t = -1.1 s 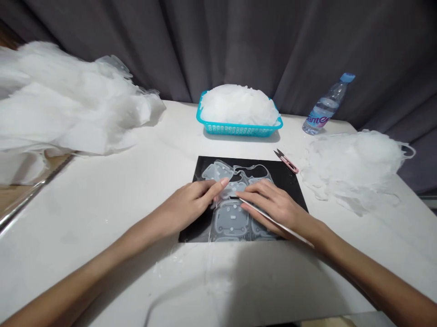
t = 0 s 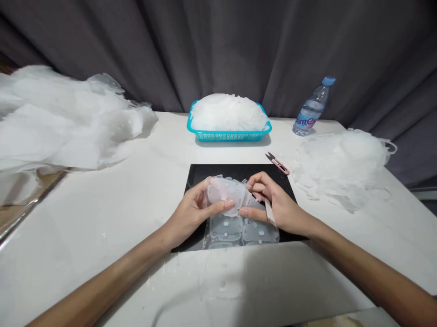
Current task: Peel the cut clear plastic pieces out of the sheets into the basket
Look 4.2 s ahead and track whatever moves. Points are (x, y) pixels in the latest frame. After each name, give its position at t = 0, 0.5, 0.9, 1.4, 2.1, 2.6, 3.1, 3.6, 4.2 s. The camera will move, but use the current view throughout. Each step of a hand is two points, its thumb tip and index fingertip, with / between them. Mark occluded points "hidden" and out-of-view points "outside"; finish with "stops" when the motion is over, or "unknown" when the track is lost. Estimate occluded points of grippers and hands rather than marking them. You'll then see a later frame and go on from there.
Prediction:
white craft knife: (269, 210) (268, 219) (263, 230) (266, 220) (260, 219) (268, 213) (265, 218) (250, 210) (280, 210)
left hand: (235, 203)/(229, 195) (236, 207)/(227, 197) (236, 206)/(225, 201) (239, 206)/(226, 198) (239, 202)/(229, 198) (236, 203)/(228, 195) (239, 207)/(233, 193) (243, 207)/(240, 197) (239, 208)/(242, 197)
right hand: (239, 215)/(248, 191) (242, 211)/(242, 181) (241, 211)/(237, 185) (240, 220)/(236, 186) (241, 211)/(237, 187) (241, 217)/(238, 186) (241, 213)/(237, 189) (247, 201)/(240, 180) (246, 205)/(245, 183)

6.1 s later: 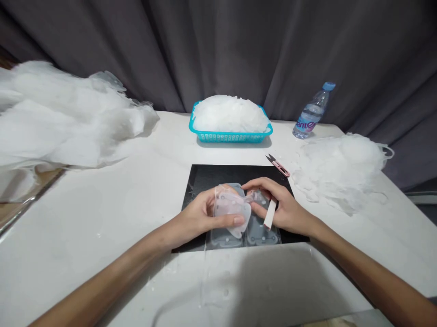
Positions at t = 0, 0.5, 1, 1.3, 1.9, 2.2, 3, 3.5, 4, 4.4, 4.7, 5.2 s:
white craft knife: (270, 213) (277, 221) (266, 240) (270, 224) (276, 193) (312, 193) (292, 207) (289, 209) (300, 208) (291, 216) (285, 223) (298, 176)
clear die-cut plastic sheet: (244, 235) (244, 236) (244, 242) (243, 233) (239, 223) (239, 221) (241, 222) stops
clear plastic piece: (232, 213) (231, 218) (233, 226) (230, 207) (212, 170) (217, 168) stops
clear plastic piece: hidden hidden hidden hidden (254, 189) (254, 189) (254, 189) (254, 189) (254, 189) (254, 189) (254, 189) (264, 172)
left hand: (246, 221)/(239, 210) (245, 217)/(242, 220) (247, 223)/(238, 232) (240, 202)/(235, 207) (224, 186)/(210, 172) (250, 219)/(256, 203) (255, 226)/(256, 192) (256, 229)/(256, 191) (255, 229)/(256, 190) (255, 228)/(256, 191) (258, 219)/(253, 192) (258, 211)/(248, 173)
right hand: (252, 204)/(244, 191) (248, 216)/(249, 216) (251, 216)/(252, 220) (253, 201)/(248, 195) (267, 177)/(259, 179) (288, 185)/(275, 196) (267, 209)/(263, 211) (266, 209)/(261, 211) (273, 209)/(269, 210) (267, 212)/(262, 213) (263, 209)/(250, 199) (273, 168)/(266, 171)

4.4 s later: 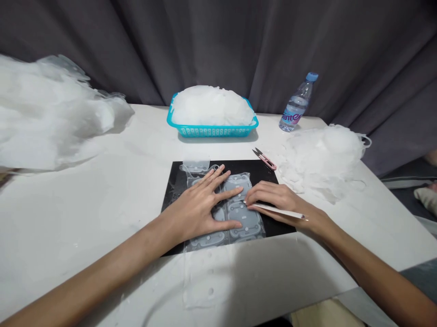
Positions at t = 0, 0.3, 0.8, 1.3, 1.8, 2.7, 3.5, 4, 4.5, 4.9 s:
white craft knife: (277, 211) (271, 218) (283, 170) (281, 228) (270, 216) (265, 192) (263, 205) (267, 201) (258, 193) (273, 187)
clear die-cut plastic sheet: (226, 222) (226, 222) (228, 222) (229, 227) (229, 226) (229, 227) (235, 226) (241, 222) (242, 215) (243, 225)
clear plastic piece: (238, 185) (238, 185) (247, 168) (237, 191) (230, 192) (242, 209) (241, 220) (245, 216) (251, 208) (245, 206)
left hand: (241, 226)/(242, 188) (244, 217)/(239, 189) (244, 208)/(233, 170) (241, 179)/(241, 204) (244, 191)/(240, 191) (258, 212)/(248, 212) (244, 232)/(239, 230) (244, 209)/(242, 219) (248, 228)/(255, 224) (240, 200)/(235, 202)
right hand: (253, 208)/(248, 210) (249, 206)/(236, 196) (258, 164)/(251, 166) (250, 216)/(231, 203) (248, 197)/(245, 200) (256, 181)/(256, 185) (239, 198)/(240, 204) (242, 201)/(248, 194) (248, 188)/(246, 179) (248, 190)/(246, 177)

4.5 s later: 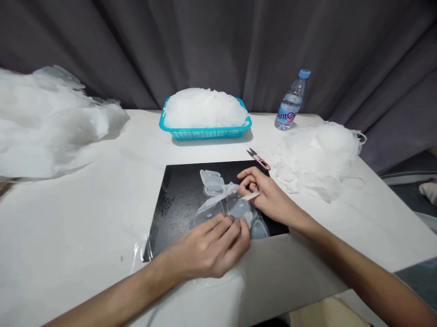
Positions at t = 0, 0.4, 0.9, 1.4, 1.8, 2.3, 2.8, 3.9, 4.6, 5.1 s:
white craft knife: (250, 196) (263, 190) (261, 204) (259, 189) (268, 214) (270, 222) (266, 224) (269, 243) (244, 215) (241, 204)
clear die-cut plastic sheet: (232, 219) (233, 230) (231, 232) (231, 217) (228, 231) stops
clear plastic piece: (238, 213) (232, 211) (230, 217) (233, 232) (225, 201) (222, 200) (227, 199) (234, 207) (193, 161) (179, 95)
left hand: (238, 233)/(245, 228) (229, 204)/(225, 206) (238, 204)/(234, 209) (222, 225)/(235, 226) (221, 190)/(216, 192) (226, 203)/(228, 197) (227, 201)/(228, 199) (224, 209)/(235, 207) (188, 148)/(185, 146) (177, 77)/(173, 70)
right hand: (240, 191)/(238, 182) (237, 194)/(237, 180) (242, 204)/(235, 182) (250, 181)/(249, 169) (243, 198)/(241, 195) (245, 198)/(242, 200) (245, 198)/(241, 200) (252, 204)/(246, 203) (237, 197)/(242, 200) (239, 190)/(237, 180)

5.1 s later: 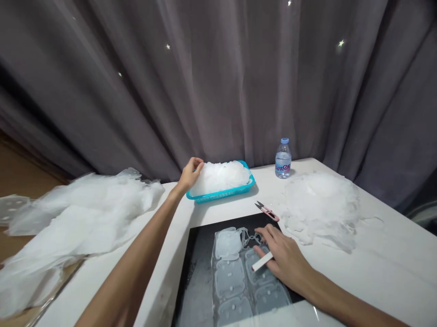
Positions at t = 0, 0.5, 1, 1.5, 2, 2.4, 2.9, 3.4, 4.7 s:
white craft knife: (263, 261) (268, 238) (271, 240) (264, 275) (267, 277) (276, 268) (272, 278) (270, 276) (274, 287)
clear die-cut plastic sheet: (247, 287) (250, 295) (249, 286) (248, 282) (255, 282) (255, 287) stops
left hand: (205, 160)/(203, 156) (234, 266)/(237, 257) (238, 286)/(235, 235) (229, 263)/(229, 235) (236, 283)/(240, 262) (240, 295)/(245, 262) (243, 301)/(244, 257) stops
right hand: (259, 245)/(255, 234) (267, 224)/(268, 230) (264, 225)/(262, 223) (255, 261)/(251, 250) (259, 261)/(255, 256) (260, 267)/(252, 276) (249, 283)/(245, 284) (249, 284)/(244, 286) (253, 285)/(246, 287)

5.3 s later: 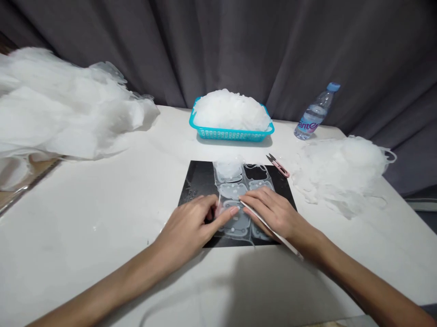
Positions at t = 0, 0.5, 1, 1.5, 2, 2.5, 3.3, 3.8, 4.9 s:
white craft knife: (272, 230) (290, 196) (276, 242) (286, 215) (273, 208) (274, 213) (275, 211) (276, 213) (270, 224)
clear die-cut plastic sheet: (247, 221) (249, 224) (241, 224) (239, 224) (239, 228) (244, 229) (249, 230) (252, 230) (246, 231)
clear plastic piece: (233, 191) (243, 182) (230, 195) (226, 196) (228, 198) (230, 199) (231, 216) (235, 217) (231, 200)
left hand: (237, 210)/(217, 220) (237, 216)/(215, 235) (230, 186)/(234, 198) (232, 192)/(231, 197) (236, 195)/(231, 191) (245, 204)/(239, 194) (244, 218)/(242, 208) (243, 210)/(242, 210) (245, 213)/(240, 213)
right hand: (246, 212)/(237, 201) (260, 182)/(252, 183) (247, 224)/(232, 213) (268, 190)/(254, 169) (244, 212)/(242, 184) (247, 207)/(244, 188) (251, 211)/(249, 210) (256, 205)/(256, 212) (248, 206)/(251, 214)

